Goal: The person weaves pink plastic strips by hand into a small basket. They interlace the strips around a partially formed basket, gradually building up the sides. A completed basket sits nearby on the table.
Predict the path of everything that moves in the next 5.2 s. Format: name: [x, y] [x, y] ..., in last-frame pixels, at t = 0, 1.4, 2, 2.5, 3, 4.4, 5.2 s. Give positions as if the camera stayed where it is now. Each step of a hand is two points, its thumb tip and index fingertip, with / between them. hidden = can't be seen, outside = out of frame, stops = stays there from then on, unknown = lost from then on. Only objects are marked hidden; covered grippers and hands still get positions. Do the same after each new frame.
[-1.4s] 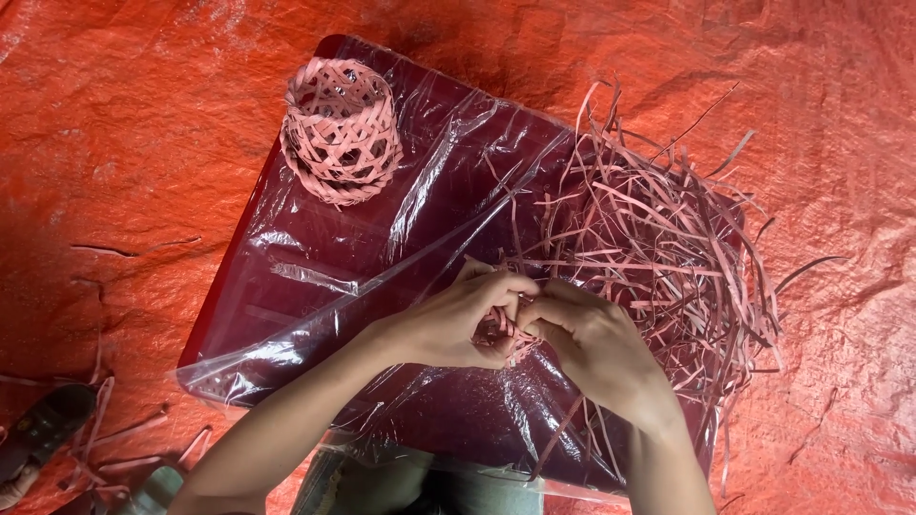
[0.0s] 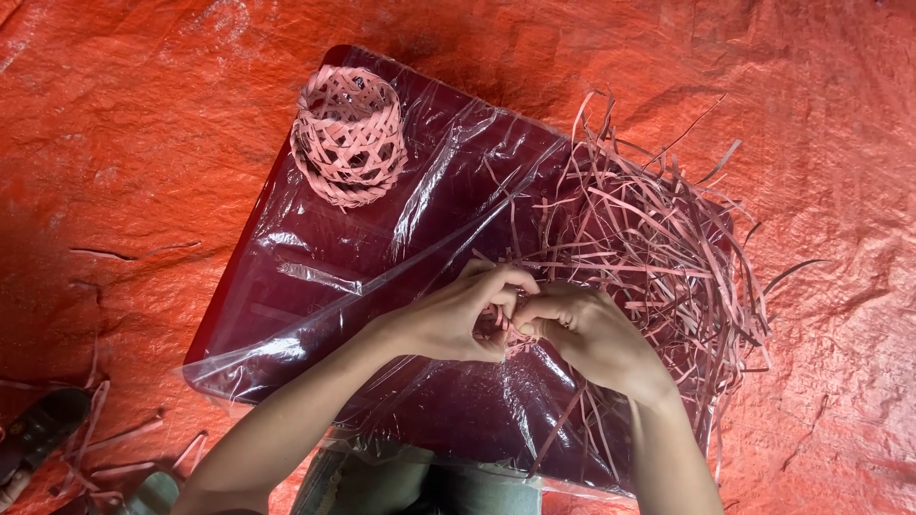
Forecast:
partially woven small pink basket: [510, 326] [520, 321] [520, 327] [519, 324] [521, 328] [523, 325] [533, 323]
left hand: [495, 343]/[532, 295] [504, 323]/[521, 269] [513, 325]/[529, 295] [506, 323]/[528, 293] [509, 322]/[529, 306] [504, 318]/[535, 298] [503, 308]/[527, 299]
right hand: [531, 325]/[514, 339] [562, 323]/[563, 302] [544, 330]/[548, 302] [541, 324]/[547, 300] [540, 324]/[545, 304] [552, 315]/[546, 314] [558, 322]/[568, 296]

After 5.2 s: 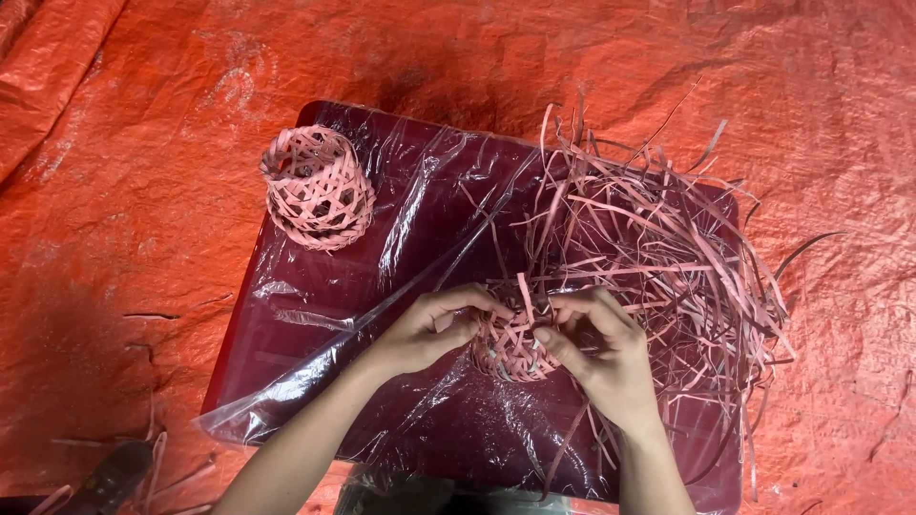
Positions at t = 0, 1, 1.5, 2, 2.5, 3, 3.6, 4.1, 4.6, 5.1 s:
partially woven small pink basket: [515, 340] [500, 351] [496, 359] [503, 357] [503, 352] [502, 348] [505, 349] [507, 352] [502, 347] [501, 344]
left hand: [480, 330]/[506, 318] [494, 339]/[504, 336] [494, 343]/[498, 346] [507, 355]/[506, 343] [509, 342]/[508, 337] [505, 338]/[500, 335] [500, 332]/[491, 328] [501, 335]/[490, 329] [500, 336]/[488, 325] [498, 334]/[503, 326]
right hand: [542, 336]/[548, 309] [521, 337]/[528, 333] [511, 349]/[521, 343] [514, 340]/[522, 334] [513, 335]/[506, 327] [514, 328]/[503, 323] [517, 324]/[507, 326] [518, 325]/[511, 332] [515, 324]/[506, 323] [524, 323]/[516, 302]

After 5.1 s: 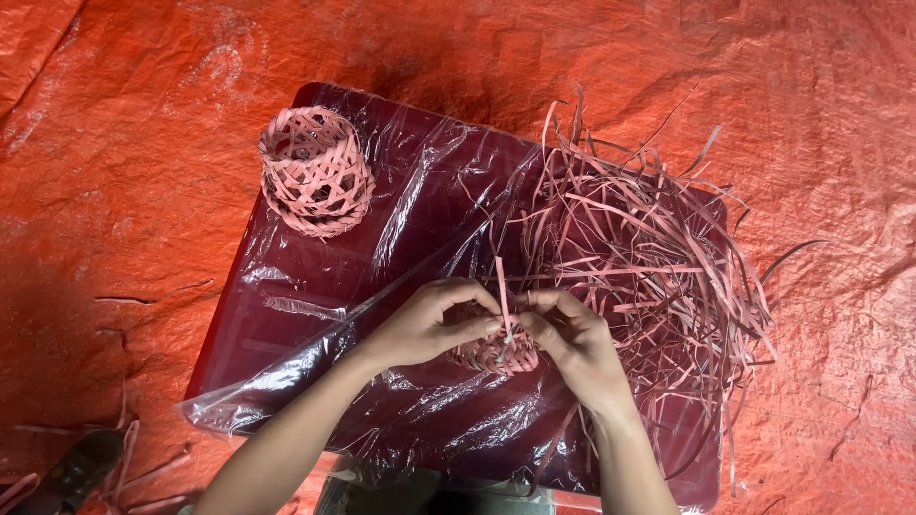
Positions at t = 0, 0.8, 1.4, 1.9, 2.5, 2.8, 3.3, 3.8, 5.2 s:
partially woven small pink basket: [498, 339] [502, 329] [500, 332] [497, 335] [495, 333] [495, 339] [500, 328] [512, 326] [505, 333]
left hand: [496, 329]/[501, 321] [493, 315]/[498, 304] [498, 330]/[503, 314] [495, 324]/[495, 312] [493, 320]/[492, 308] [493, 323]/[496, 311] [487, 317]/[496, 296] [492, 325]/[496, 315] [497, 336]/[511, 316]
right hand: [522, 318]/[514, 297] [524, 324]/[521, 309] [523, 324]/[512, 322] [517, 324]/[508, 308] [514, 325]/[506, 307] [531, 315]/[519, 296] [543, 320]/[527, 316] [541, 308]/[533, 296] [523, 323]/[514, 315]

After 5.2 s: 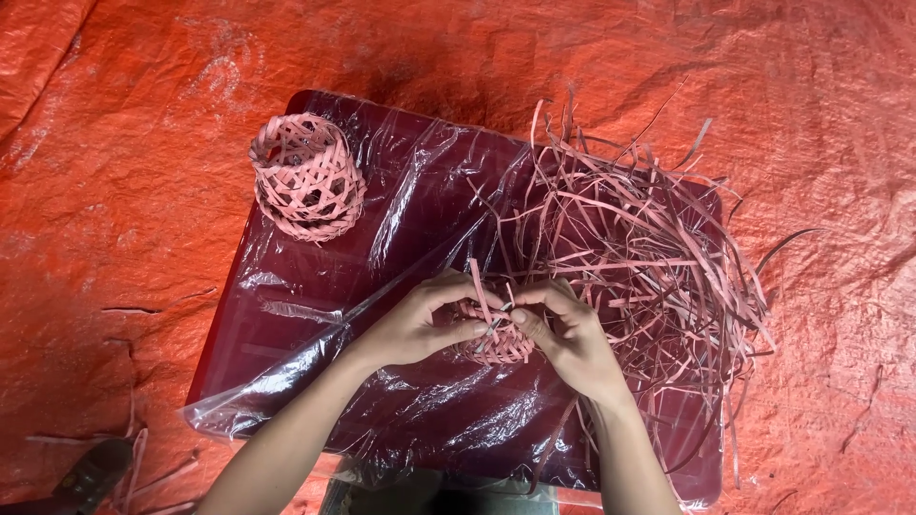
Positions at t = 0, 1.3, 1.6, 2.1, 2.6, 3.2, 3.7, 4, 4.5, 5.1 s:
right hand: [514, 319]/[506, 312] [523, 322]/[510, 305] [518, 324]/[513, 304] [518, 313]/[503, 301] [520, 321]/[504, 322] [525, 325]/[505, 334] [531, 326]/[509, 319] [529, 329]/[506, 319] [521, 333]/[506, 320] [520, 337]/[508, 322]

